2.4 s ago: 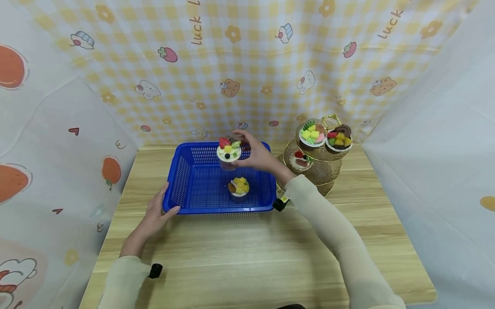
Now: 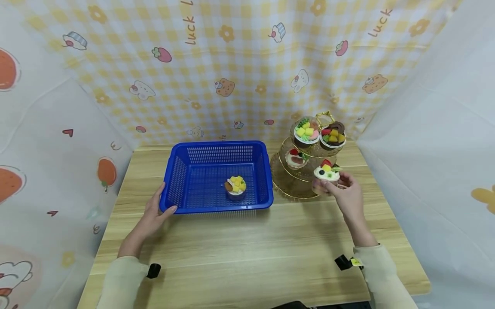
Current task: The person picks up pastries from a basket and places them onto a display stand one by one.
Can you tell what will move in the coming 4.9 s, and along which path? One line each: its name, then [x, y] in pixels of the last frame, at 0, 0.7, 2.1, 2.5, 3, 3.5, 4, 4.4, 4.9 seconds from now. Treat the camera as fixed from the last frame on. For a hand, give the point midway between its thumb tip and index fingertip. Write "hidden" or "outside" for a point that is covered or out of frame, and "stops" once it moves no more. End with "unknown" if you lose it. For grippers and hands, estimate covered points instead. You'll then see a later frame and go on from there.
white cream cupcake with strawberry and mixed fruit: [326, 176] [329, 166] [323, 161] stops
right hand: [329, 177] [333, 165] [324, 159] [325, 162] [330, 163] [298, 177] [254, 177] [238, 176] [227, 181]

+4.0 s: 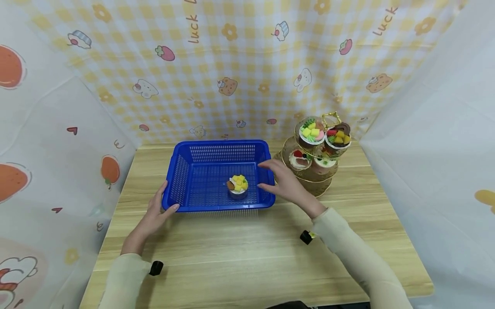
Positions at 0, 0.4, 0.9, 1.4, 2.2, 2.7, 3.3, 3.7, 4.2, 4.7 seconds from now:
cupcake with yellow mango chunks and brown cookie: [237, 186] [237, 186] [237, 186] [235, 187] [236, 187] [224, 174] [226, 160] [249, 171] [295, 197] [303, 198]
right hand: [256, 176] [240, 175] [230, 180] [229, 184] [231, 186] [220, 171] [225, 157] [251, 168] [298, 196] [305, 195]

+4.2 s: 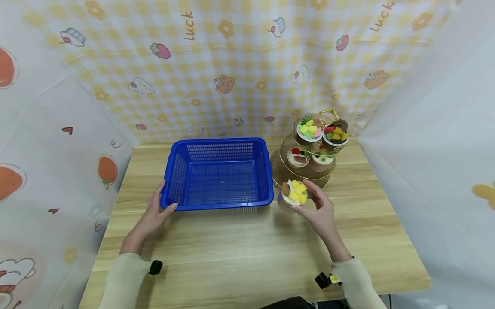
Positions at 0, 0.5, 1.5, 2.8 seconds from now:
cupcake with yellow mango chunks and brown cookie: [293, 195] [301, 195] [295, 186] [294, 179]
right hand: [296, 194] [303, 193] [299, 184] [295, 178]

